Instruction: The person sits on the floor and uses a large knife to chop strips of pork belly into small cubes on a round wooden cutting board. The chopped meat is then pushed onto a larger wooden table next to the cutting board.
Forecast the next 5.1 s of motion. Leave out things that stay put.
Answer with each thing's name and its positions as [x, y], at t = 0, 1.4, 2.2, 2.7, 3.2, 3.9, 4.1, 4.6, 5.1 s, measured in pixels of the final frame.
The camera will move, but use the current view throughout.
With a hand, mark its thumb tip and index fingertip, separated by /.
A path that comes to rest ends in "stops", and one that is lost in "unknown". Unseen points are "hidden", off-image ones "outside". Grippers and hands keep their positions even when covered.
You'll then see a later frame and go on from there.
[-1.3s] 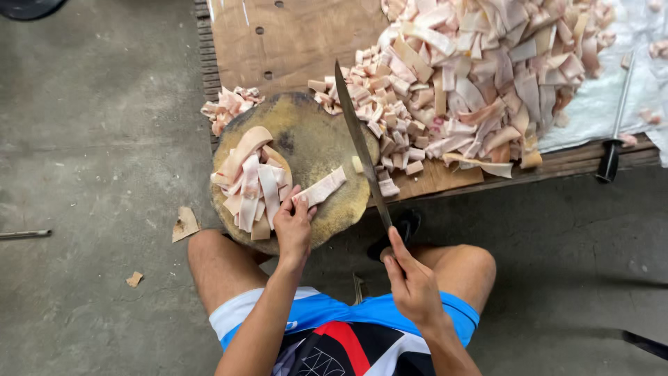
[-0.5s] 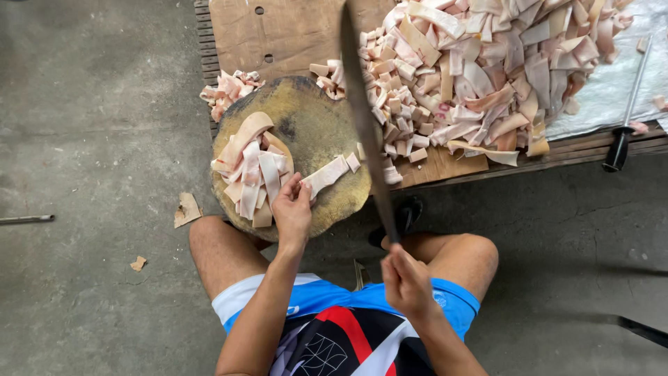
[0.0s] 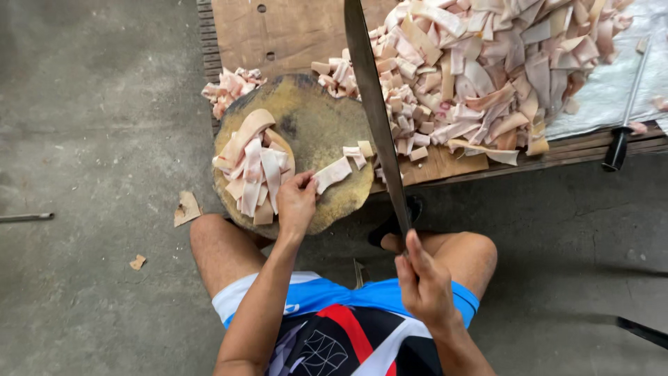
large machete-style knife: [383, 141] [335, 180] [425, 175] [367, 185] [366, 183] [370, 144] [349, 173] [369, 131] [361, 145]
long pork strip with tan rind: [248, 128] [248, 128] [248, 128] [228, 98] [322, 180] [323, 187] [323, 190] [323, 189] [329, 183]
left hand: [314, 179]/[314, 173] [317, 176]/[313, 172] [369, 91]/[363, 71] [240, 106]/[236, 102] [305, 169]/[295, 159] [299, 209]/[295, 196] [301, 212]/[295, 198] [302, 209]/[298, 198] [306, 199]/[302, 190]
right hand: [402, 262]/[415, 236] [357, 259]/[358, 230] [414, 262]/[430, 232] [378, 248]/[387, 218] [377, 248]/[385, 217] [390, 266]/[407, 237] [368, 247]/[370, 219] [392, 254]/[406, 227] [379, 230]/[383, 197]

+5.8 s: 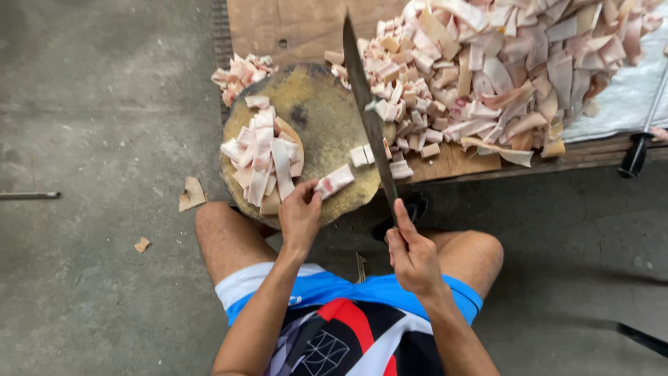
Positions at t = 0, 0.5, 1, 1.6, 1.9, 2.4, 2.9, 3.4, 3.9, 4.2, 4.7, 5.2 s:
large machete-style knife: [374, 134] [358, 172] [340, 185] [357, 154] [359, 133] [340, 176] [344, 190] [405, 119] [427, 135] [403, 125] [431, 69] [425, 98]
handful of chopped pork cubes: [365, 155] [365, 155] [365, 155] [365, 155] [365, 155] [365, 155] [365, 155] [378, 151] [380, 145] [379, 139] [405, 89] hidden
left hand: [318, 192]/[313, 181] [316, 192]/[312, 181] [321, 188]/[315, 182] [333, 185]/[321, 182] [323, 180]/[323, 178] [323, 183]/[321, 181] [329, 178]/[321, 166] [385, 188]/[369, 142] [382, 160]/[374, 149] [372, 156]/[367, 146] [403, 132]/[392, 97] [351, 117]/[345, 104]
right hand: [391, 236]/[400, 201] [377, 237]/[379, 206] [360, 253]/[361, 226] [371, 230]/[377, 199] [382, 256]/[394, 224] [357, 245]/[353, 219] [372, 268]/[371, 240] [414, 214]/[427, 181] [401, 221]/[426, 194] [381, 201]/[395, 179] [410, 141]/[415, 128] [420, 165]/[420, 155]

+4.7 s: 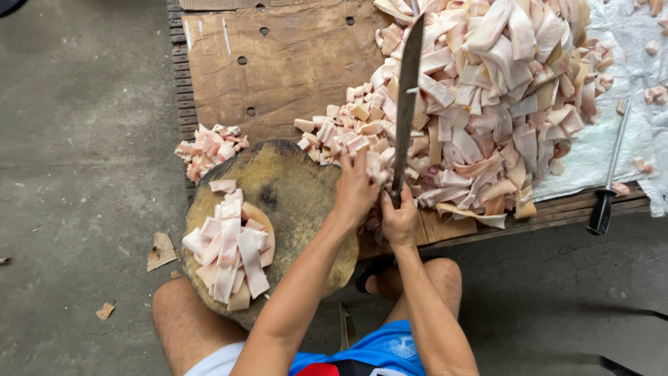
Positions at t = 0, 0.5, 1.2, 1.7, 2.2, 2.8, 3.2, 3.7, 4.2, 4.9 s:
large machete-style knife: [404, 120] [398, 154] [359, 232] [355, 237] [343, 232] [350, 223] [326, 240] [339, 233] [352, 213] [414, 215]
flat white pork strip: [253, 262] [253, 262] [256, 238] [311, 227] [309, 229] [307, 230] [310, 240] [311, 237] [311, 236] hidden
left hand: [378, 183]/[364, 149] [318, 185]/[313, 169] [272, 240]/[256, 227] [298, 215]/[304, 219] [287, 233]/[282, 220] [286, 238]/[287, 231] [289, 238]/[290, 231] [293, 232]/[292, 225] [297, 232]/[296, 228] [348, 214]/[330, 195]
right hand: [385, 193]/[390, 179] [395, 223]/[395, 211] [360, 295]/[365, 269] [370, 307]/[375, 274] [368, 314]/[373, 279] [373, 312]/[376, 279] [353, 320]/[357, 292] [366, 329]/[373, 307] [378, 338]/[389, 309] [408, 308]/[425, 274]

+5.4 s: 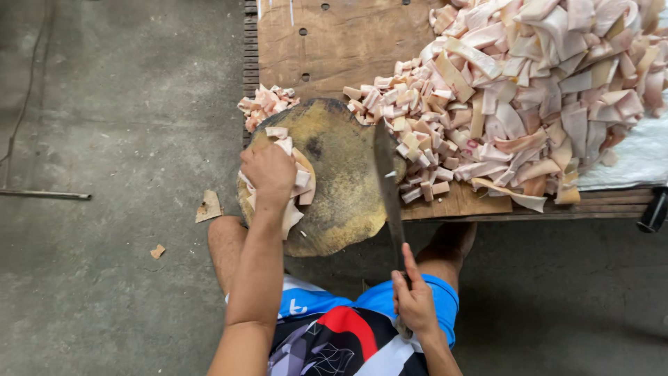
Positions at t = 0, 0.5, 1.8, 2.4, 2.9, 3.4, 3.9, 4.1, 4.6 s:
large machete-style knife: [392, 209] [392, 214] [377, 192] [396, 164] [394, 157] [381, 177] [369, 194] [378, 181] [420, 166]
pink pork strip: [282, 151] [307, 148] [352, 208] [353, 198] [351, 197] [350, 202] [346, 201] [346, 205] [373, 174]
narrow pink pork strip: hidden [331, 163] [371, 151] stops
left hand: [284, 153]/[273, 154] [291, 141]/[287, 125] [338, 211]/[334, 203] [330, 207]/[332, 198] [331, 208]/[329, 202] [335, 205]/[332, 198] [333, 200]/[333, 192] [331, 204]/[330, 190] [379, 192]/[359, 167]
right hand: [394, 277]/[407, 246] [391, 274]/[407, 243] [393, 265]/[400, 236] [407, 283]/[422, 265] [409, 290]/[424, 265] [402, 274]/[411, 244] [388, 281]/[394, 248] [393, 296]/[406, 272] [413, 270]/[429, 238]

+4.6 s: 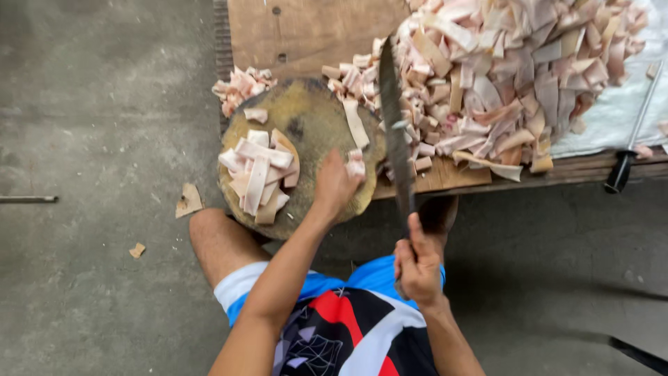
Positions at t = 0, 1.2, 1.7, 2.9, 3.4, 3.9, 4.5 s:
large machete-style knife: [399, 151] [425, 151] [415, 185] [378, 173] [367, 180] [358, 190] [352, 197]
narrow pink pork strip: [356, 123] [375, 117] [345, 225] [339, 190] [332, 195] [336, 187] [333, 188]
left hand: [361, 182]/[340, 158] [351, 114]/[354, 108] [341, 230]/[343, 218] [308, 195]/[307, 190] [306, 200]/[308, 195] [309, 196]/[310, 190] [312, 194]/[311, 189]
right hand: [400, 252]/[412, 220] [428, 216]/[436, 187] [421, 234]/[433, 215] [393, 260]/[404, 233] [382, 247]/[387, 219] [374, 256]/[379, 224] [370, 260]/[373, 230]

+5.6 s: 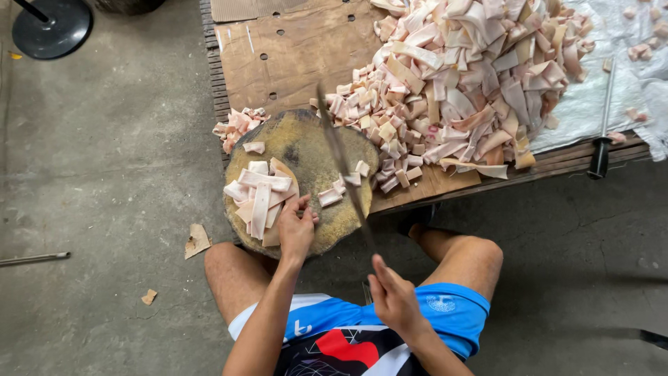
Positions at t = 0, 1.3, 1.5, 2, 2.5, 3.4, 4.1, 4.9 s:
large machete-style knife: [351, 188] [368, 212] [380, 208] [390, 220] [390, 199] [342, 199] [344, 202] [354, 180]
curved pork strip with tan rind: [285, 174] [297, 189] [292, 178] [269, 238] [351, 209] [310, 203] [298, 207] [306, 207]
left hand: [310, 207]/[309, 195] [286, 175]/[284, 171] [293, 166]/[288, 158] [264, 181]/[268, 177] [342, 212]/[345, 185] [303, 199]/[303, 197] [298, 209]/[296, 202] [306, 204]/[305, 199]
right hand: [371, 280]/[380, 256] [383, 259]/[390, 227] [392, 250]/[399, 222] [406, 262]/[406, 245] [406, 262]/[408, 238] [361, 261]/[362, 232] [366, 262]/[367, 232] [376, 264]/[379, 230]

